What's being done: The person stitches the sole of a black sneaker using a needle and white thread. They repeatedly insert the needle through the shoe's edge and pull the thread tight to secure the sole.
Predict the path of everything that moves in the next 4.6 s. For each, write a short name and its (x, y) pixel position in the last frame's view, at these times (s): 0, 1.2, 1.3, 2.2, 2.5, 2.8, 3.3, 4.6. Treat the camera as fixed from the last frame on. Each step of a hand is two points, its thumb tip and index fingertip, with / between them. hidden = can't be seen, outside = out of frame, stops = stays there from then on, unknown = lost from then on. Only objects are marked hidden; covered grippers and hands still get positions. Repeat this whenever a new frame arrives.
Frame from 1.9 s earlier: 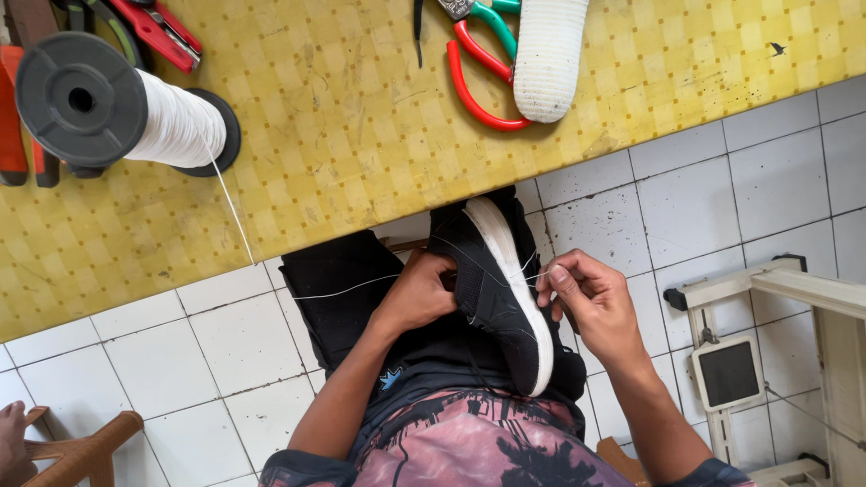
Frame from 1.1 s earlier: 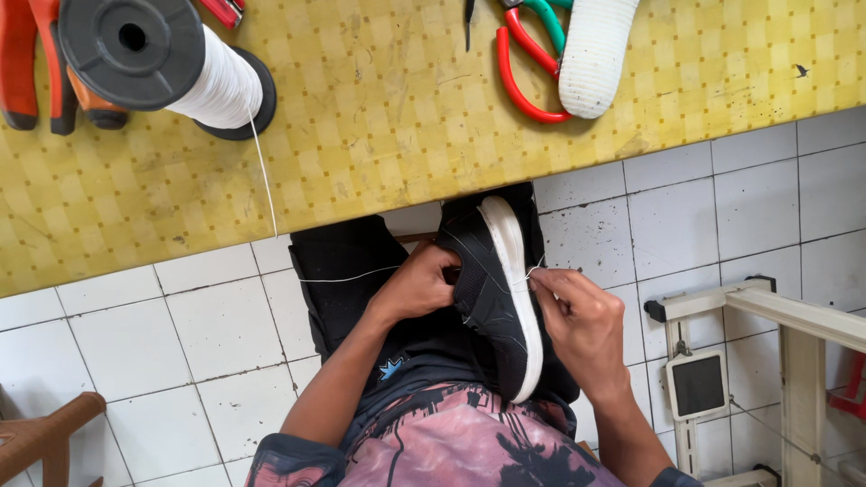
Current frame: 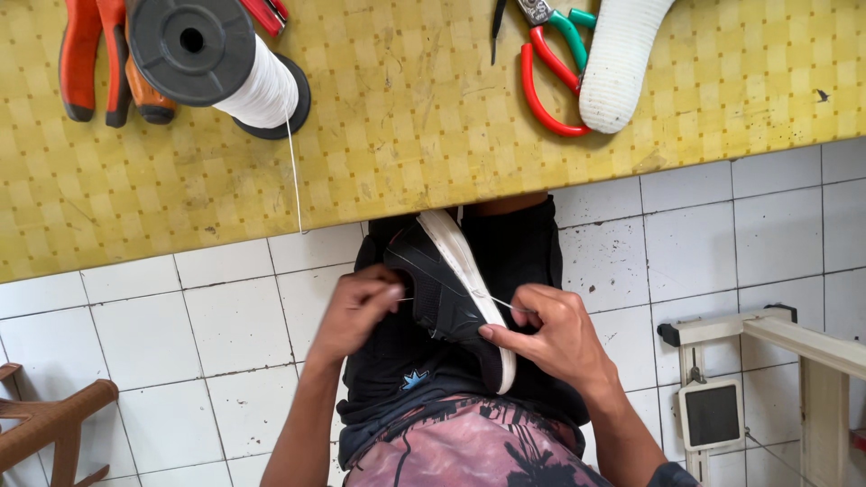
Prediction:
stitching awl needle with dark handle: hidden hidden hidden (517, 322) (532, 331) (577, 288) (517, 324) hidden
length of white thread: (495, 300) (489, 297) (487, 297) (480, 299) (536, 296) (515, 284) (505, 277) (505, 277)
left hand: (401, 291)/(395, 320) (447, 297)/(451, 302) (445, 298)/(450, 302) (450, 315)/(434, 299) (461, 305)/(444, 308) (456, 316)/(455, 294) (457, 312)/(458, 297) (446, 317)/(449, 308)
right hand: (485, 339)/(522, 333) (478, 330)/(498, 319) (475, 329)/(494, 317) (479, 340)/(485, 315) (503, 346)/(499, 324) (578, 271)/(594, 272) (498, 325)/(484, 316) (472, 314)/(480, 316)

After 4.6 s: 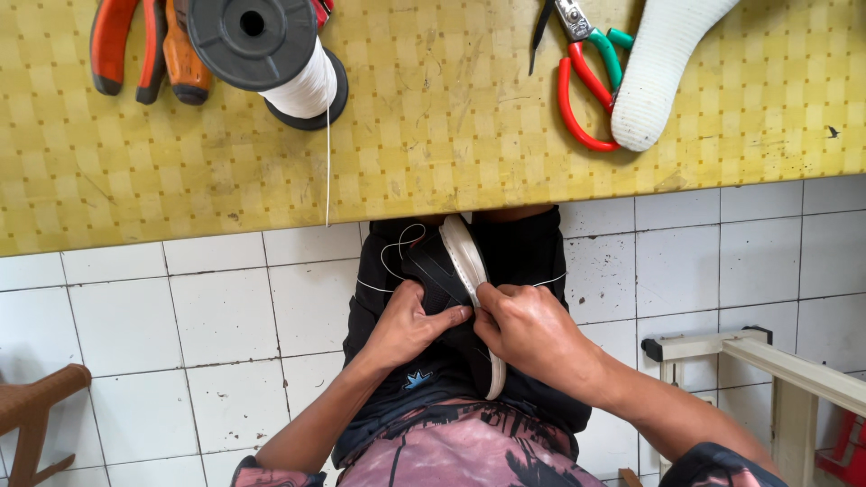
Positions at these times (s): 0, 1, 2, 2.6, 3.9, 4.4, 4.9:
black sneaker with white sole: (455, 295) (463, 306) (468, 306) (483, 308) (473, 311) stops
length of white thread: (544, 281) (396, 260) (392, 265) (535, 296) (513, 301) (560, 288) (565, 303)
left hand: (457, 322)/(460, 313) (456, 322)/(472, 306) (474, 318)/(462, 333) (477, 327)/(473, 337) (440, 327)/(464, 314) (434, 332)/(450, 332) (437, 329)/(455, 326)
right hand: (484, 320)/(492, 323) (506, 315)/(497, 314) (511, 311)/(502, 309) (540, 302)/(555, 282) (512, 321)/(507, 313) (504, 306)/(505, 309) (680, 303)/(688, 311)

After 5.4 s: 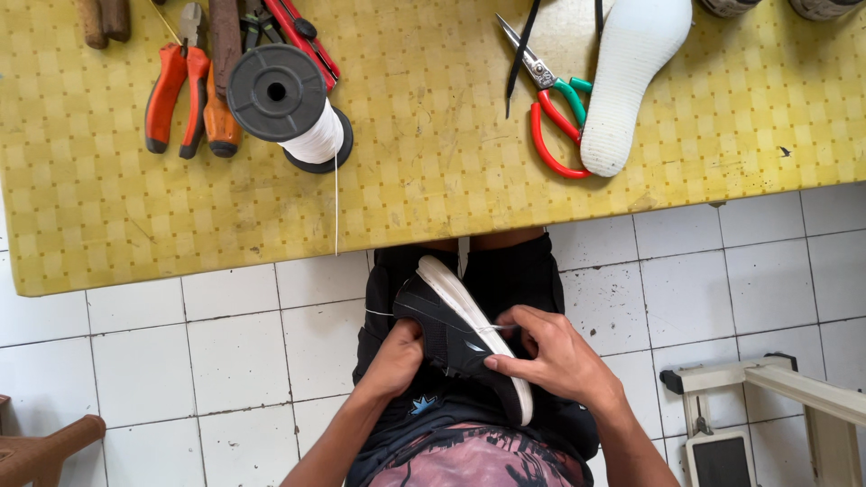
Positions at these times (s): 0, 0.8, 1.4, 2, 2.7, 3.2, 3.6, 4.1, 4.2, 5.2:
length of white thread: (497, 327) (511, 326) (506, 342) (511, 310) (497, 296) (497, 296) (497, 296) (489, 291) (491, 292) (496, 287)
left hand: (442, 344)/(459, 331) (447, 353)/(464, 331) (461, 344)/(461, 348) (476, 363)/(465, 338) (467, 356)/(466, 334) (468, 358)/(461, 328) (470, 357)/(468, 335) (414, 330)/(427, 362) (434, 354)/(431, 371) (473, 344)/(473, 349)
right hand: (489, 367)/(499, 342) (492, 373)/(506, 337) (493, 369)/(513, 359) (526, 337)/(515, 326) (504, 355)/(491, 352) (505, 352)/(495, 352) (488, 349)/(488, 355) (494, 347)/(500, 347) (492, 346)/(498, 348) (516, 334)/(496, 329)

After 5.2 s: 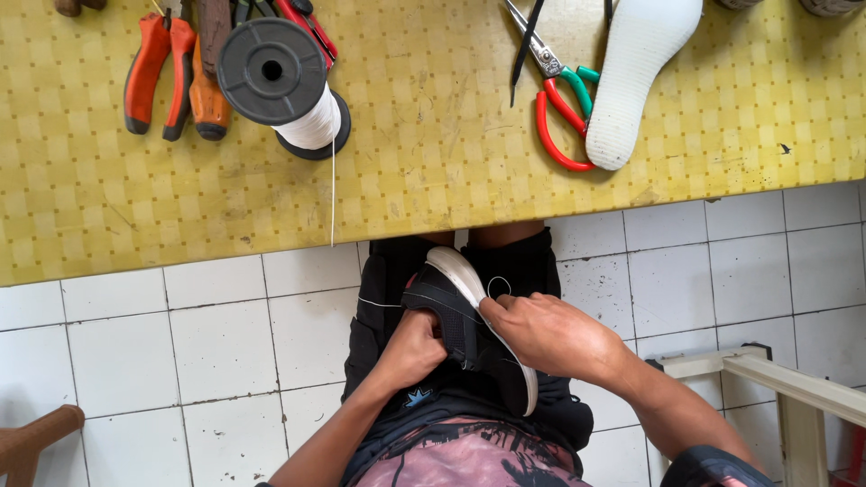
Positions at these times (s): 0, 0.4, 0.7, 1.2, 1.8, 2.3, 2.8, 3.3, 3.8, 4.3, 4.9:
length of white thread: (498, 280) (499, 284) (500, 283) (513, 303) (505, 287) (501, 290) (500, 287) (505, 304) (527, 316) (502, 330) (509, 318)
left hand: (472, 338)/(472, 343) (462, 349)/(469, 350) (449, 354)/(457, 361) (455, 358)/(470, 355) (441, 330)/(427, 359) (437, 339)/(423, 359) (441, 336)/(433, 359) (435, 339)/(424, 360) (415, 348)/(408, 357) (402, 338)/(405, 342) (455, 345)/(461, 348)
right hand: (517, 328)/(496, 323) (517, 336)/(500, 334) (536, 345)/(504, 332) (540, 322)/(558, 303) (514, 324)/(507, 334) (512, 317)/(501, 319) (504, 310)/(502, 309) (531, 297)/(531, 297) (684, 322)/(692, 310) (501, 358)/(531, 357) (502, 362)/(501, 326)

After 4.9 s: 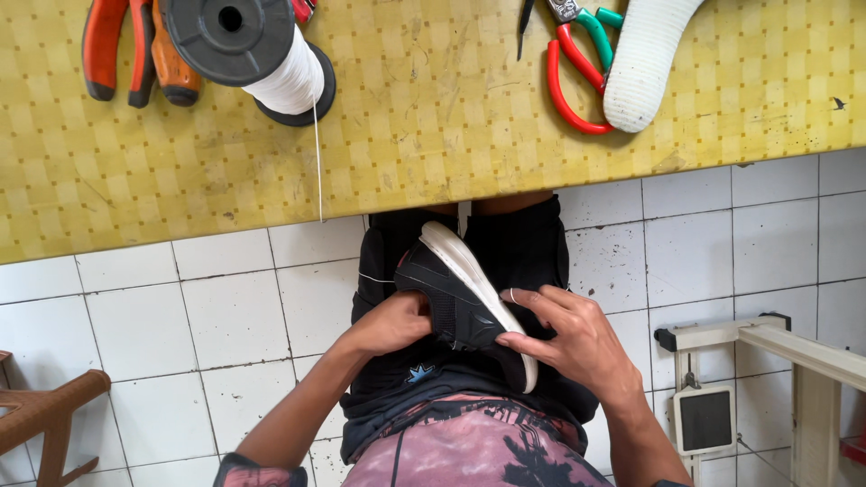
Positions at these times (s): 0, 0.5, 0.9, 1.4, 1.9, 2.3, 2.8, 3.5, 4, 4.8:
black sneaker with white sole: (465, 302) (467, 302) (458, 294) (426, 274) (431, 274) (429, 273) (426, 272) (422, 274) (423, 271) (429, 276)
stitching awl needle with dark handle: hidden hidden hidden (500, 311) (569, 267) (512, 310) (505, 305) hidden hidden hidden
length of white thread: (511, 296) (519, 316) (510, 312) (526, 276) (521, 275) (516, 271) (516, 271) (516, 271) (516, 271) (391, 309)
left hand: (455, 323)/(462, 326) (455, 325)/(463, 330) (457, 316)/(462, 332) (465, 326)/(424, 330) (434, 294)/(451, 293) (440, 299)/(453, 300) (439, 298)/(452, 301) (428, 314)/(432, 325) (442, 307)/(444, 321) (389, 319)/(394, 323)
right hand: (504, 341)/(504, 304) (501, 340)/(525, 331) (495, 336)/(512, 325) (469, 318)/(480, 313) (549, 262)/(563, 260) (488, 307)/(477, 299) (488, 302)/(474, 299) (476, 299)/(469, 297) (468, 300)/(466, 300) (483, 298)/(495, 300)

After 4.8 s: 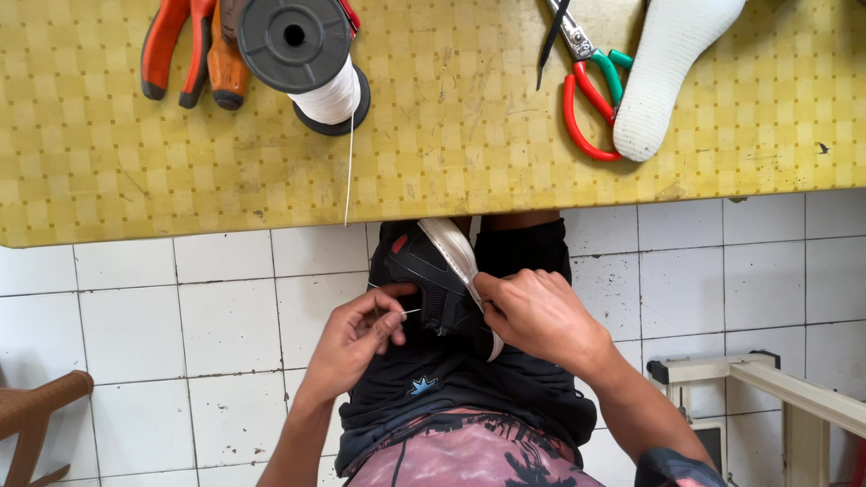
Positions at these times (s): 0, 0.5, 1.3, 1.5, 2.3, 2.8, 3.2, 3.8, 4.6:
stitching awl needle with dark handle: hidden hidden hidden hidden hidden (531, 305) (539, 289) (520, 304) (555, 322)
length of white thread: (405, 311) (394, 301) (378, 285) (376, 284) (502, 309) (502, 299) (502, 298) (491, 308) (504, 304)
left hand: (401, 323)/(405, 327) (431, 296)/(434, 311) (455, 304)/(448, 323) (452, 303)/(445, 319) (439, 314)/(431, 318) (442, 319)/(434, 320) (440, 318)/(436, 319) (442, 321)/(442, 321) (441, 318)/(445, 316)
right hand: (493, 307)/(504, 309) (501, 308)/(485, 301) (502, 311)/(497, 314) (504, 308)/(501, 312) (514, 312)/(515, 316) (494, 309)/(502, 296) (535, 285)/(526, 291) (497, 296)/(491, 297) (522, 328)/(523, 304)

